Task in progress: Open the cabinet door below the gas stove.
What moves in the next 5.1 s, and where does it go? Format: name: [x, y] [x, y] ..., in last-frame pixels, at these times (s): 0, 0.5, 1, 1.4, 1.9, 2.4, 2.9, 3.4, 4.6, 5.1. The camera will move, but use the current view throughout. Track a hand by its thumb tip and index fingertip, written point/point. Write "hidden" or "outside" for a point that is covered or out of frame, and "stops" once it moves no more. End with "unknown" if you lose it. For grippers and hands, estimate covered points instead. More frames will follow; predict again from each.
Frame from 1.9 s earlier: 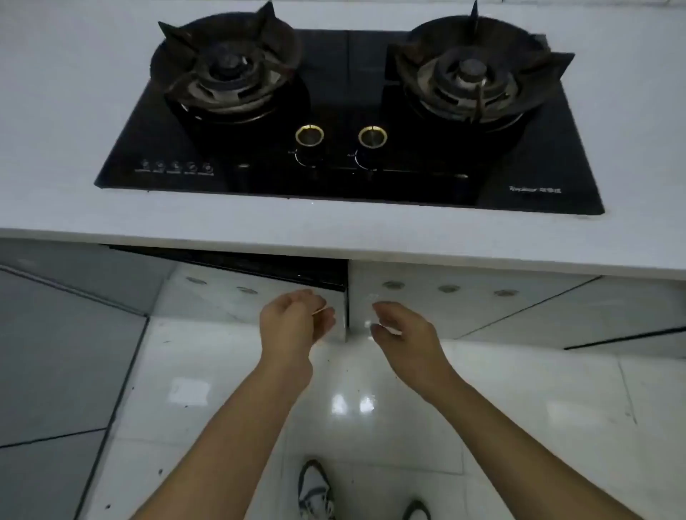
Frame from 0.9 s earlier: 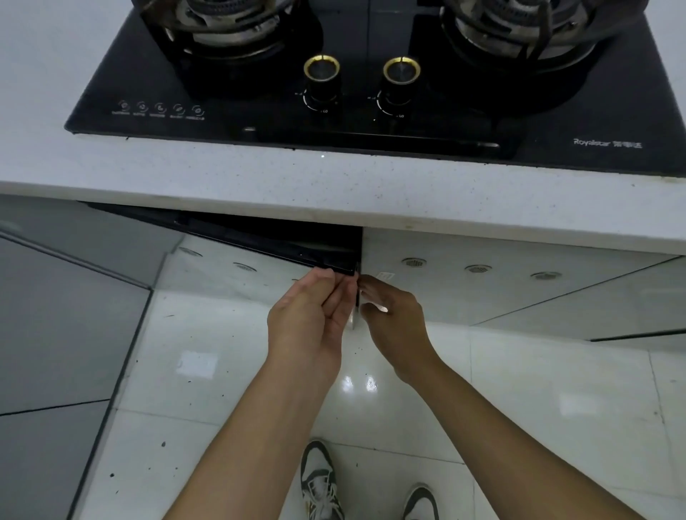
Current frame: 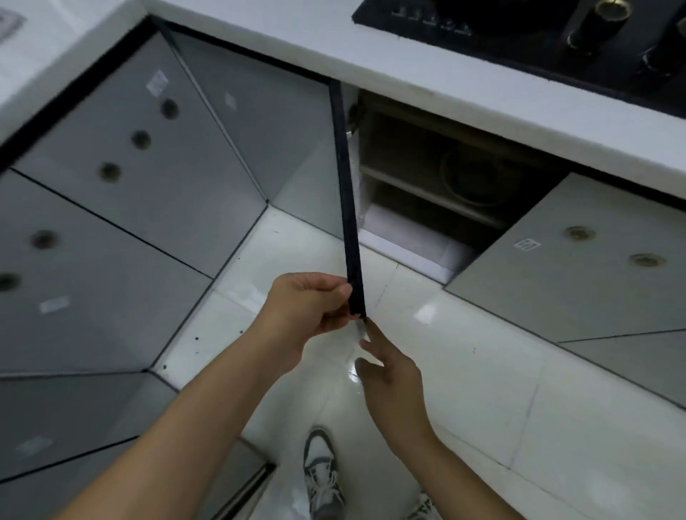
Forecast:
grey cabinet door with black trim: [349, 204] [309, 210] [298, 208] [307, 208] stops
grey cabinet door with black trim: [595, 273] [595, 273] [595, 273] [595, 273] [595, 273] [595, 273] [634, 302] [640, 305] [642, 327] [651, 365]
left hand: [346, 292]/[356, 290] [215, 264]/[219, 263] [180, 246]/[185, 246] [278, 197]/[287, 185] [491, 258]/[502, 231] [535, 209]/[551, 202] [541, 203]/[548, 203] [532, 213]/[534, 214] [576, 444]/[610, 401] outside
right hand: [362, 361]/[363, 317] [222, 348]/[237, 298] [195, 333]/[211, 285] [313, 287]/[320, 261] [587, 281]/[580, 264] [598, 198]/[590, 186] [602, 190]/[597, 168] [601, 192]/[600, 175] outside/[675, 409] outside

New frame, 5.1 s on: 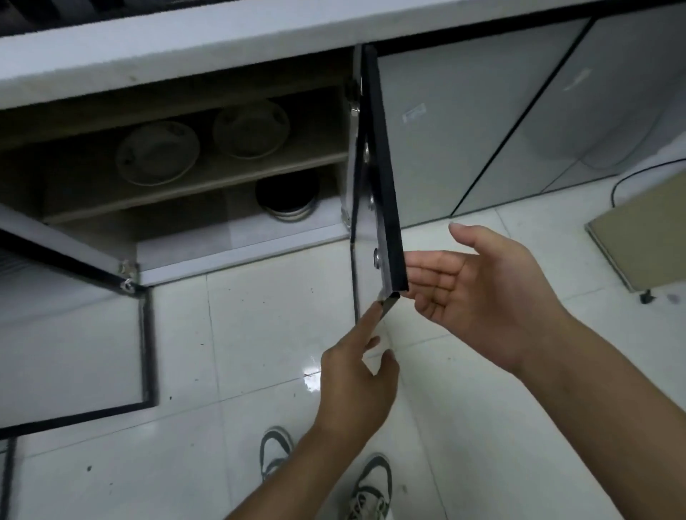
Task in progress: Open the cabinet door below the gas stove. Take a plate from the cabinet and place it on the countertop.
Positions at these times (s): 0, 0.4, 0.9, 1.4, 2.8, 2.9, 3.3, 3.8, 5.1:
grey cabinet door with black trim: [375, 204] [401, 203] [413, 203] [426, 192] stops
white plate with floral pattern: [251, 129] [251, 129] [251, 129] [251, 129] [251, 129] [251, 129] [251, 129] [244, 132] [215, 170]
left hand: [388, 349]/[394, 296] [461, 335]/[461, 285] [416, 318]/[410, 279] [269, 298]/[267, 261] [214, 168]/[209, 166] [212, 160]/[210, 163] [201, 148]/[198, 142] [212, 144]/[211, 141] [181, 205]/[175, 198]
right hand: [448, 233]/[398, 264] [546, 195]/[494, 245] [517, 208]/[500, 231] [320, 228]/[334, 191] [259, 164]/[262, 162] [265, 156]/[268, 158] [292, 135]/[294, 134] [282, 129]/[279, 132] [272, 167]/[266, 164]

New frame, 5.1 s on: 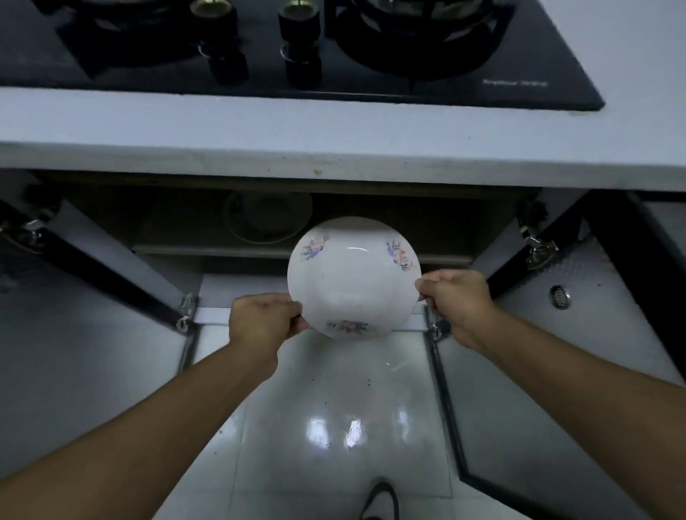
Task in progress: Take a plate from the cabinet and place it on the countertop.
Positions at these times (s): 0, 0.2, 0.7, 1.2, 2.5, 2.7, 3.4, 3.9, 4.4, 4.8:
white plate with floral pattern: [354, 278] [348, 305] outside hidden hidden hidden hidden hidden outside outside
left hand: [300, 307]/[302, 304] [281, 335]/[283, 332] outside unknown
right hand: [417, 285]/[416, 285] [425, 307]/[421, 308] [581, 475]/[579, 499] unknown

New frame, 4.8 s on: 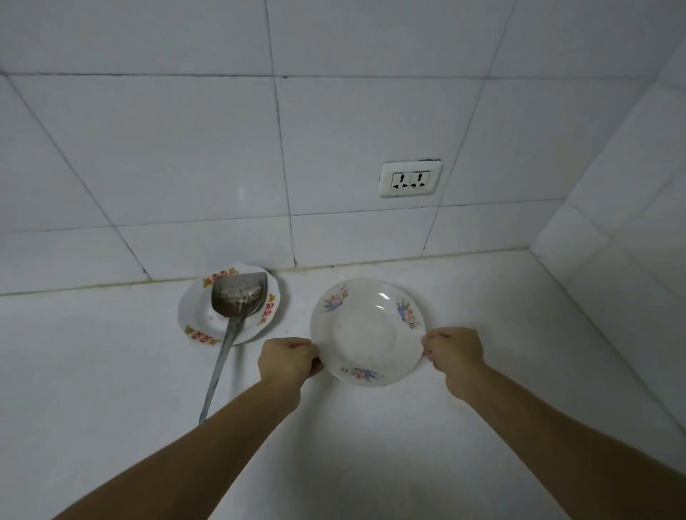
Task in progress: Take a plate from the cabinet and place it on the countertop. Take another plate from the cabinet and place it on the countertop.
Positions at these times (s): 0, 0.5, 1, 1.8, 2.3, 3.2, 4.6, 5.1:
white plate with floral pattern: [368, 332] [364, 304] [369, 301] [367, 299] [369, 299] [369, 299] hidden hidden
left hand: [316, 355]/[321, 350] [321, 321]/[323, 315] [326, 314]/[329, 307] [328, 320]/[331, 313] [333, 294]/[322, 277] [364, 435]/[347, 341] unknown
right hand: [425, 343]/[419, 344] [411, 314]/[408, 316] [414, 313]/[411, 314] [413, 308]/[410, 308] [416, 288]/[414, 282] [404, 423]/[390, 346] unknown

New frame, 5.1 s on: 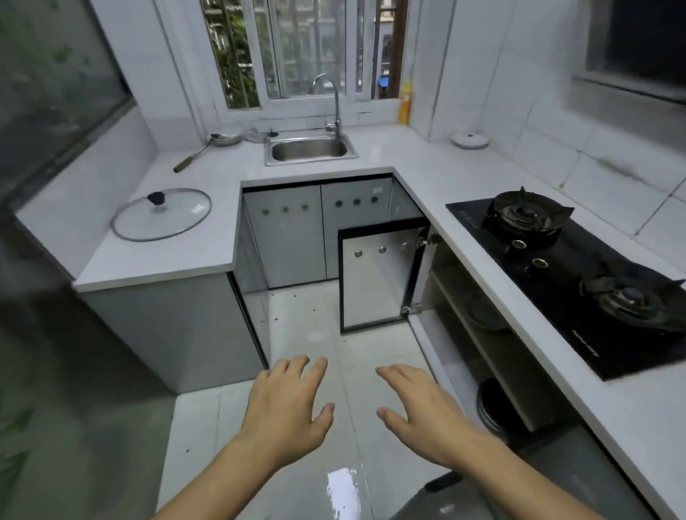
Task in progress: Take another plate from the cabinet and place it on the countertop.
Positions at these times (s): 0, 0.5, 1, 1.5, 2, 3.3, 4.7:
white plate with floral pattern: [485, 311] [485, 311] [485, 311] [485, 311] [485, 311] [478, 310] [416, 284]
left hand: [333, 403]/[324, 361] [312, 311]/[316, 288] [391, 265]/[396, 251] [424, 261]/[432, 255] [435, 292]/[440, 286] [462, 297]/[464, 293] [394, 274]/[395, 274]
right hand: [376, 403]/[375, 359] [344, 317]/[355, 294] [408, 282]/[420, 271] [442, 280]/[457, 279] [451, 312]/[463, 316] [493, 328]/[489, 326] [437, 304]/[432, 307]

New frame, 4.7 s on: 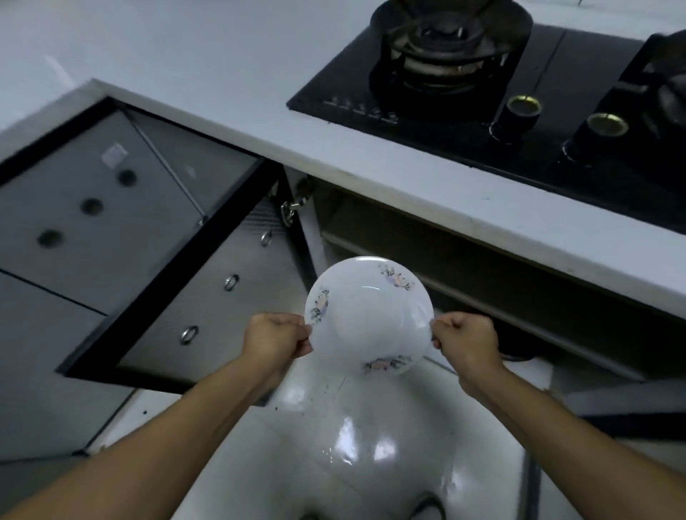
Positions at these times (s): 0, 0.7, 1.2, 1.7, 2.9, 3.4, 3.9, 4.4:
white plate with floral pattern: [369, 316] outside hidden hidden hidden hidden hidden hidden
left hand: [309, 331]/[313, 330] outside unknown
right hand: [434, 326]/[431, 337] outside unknown

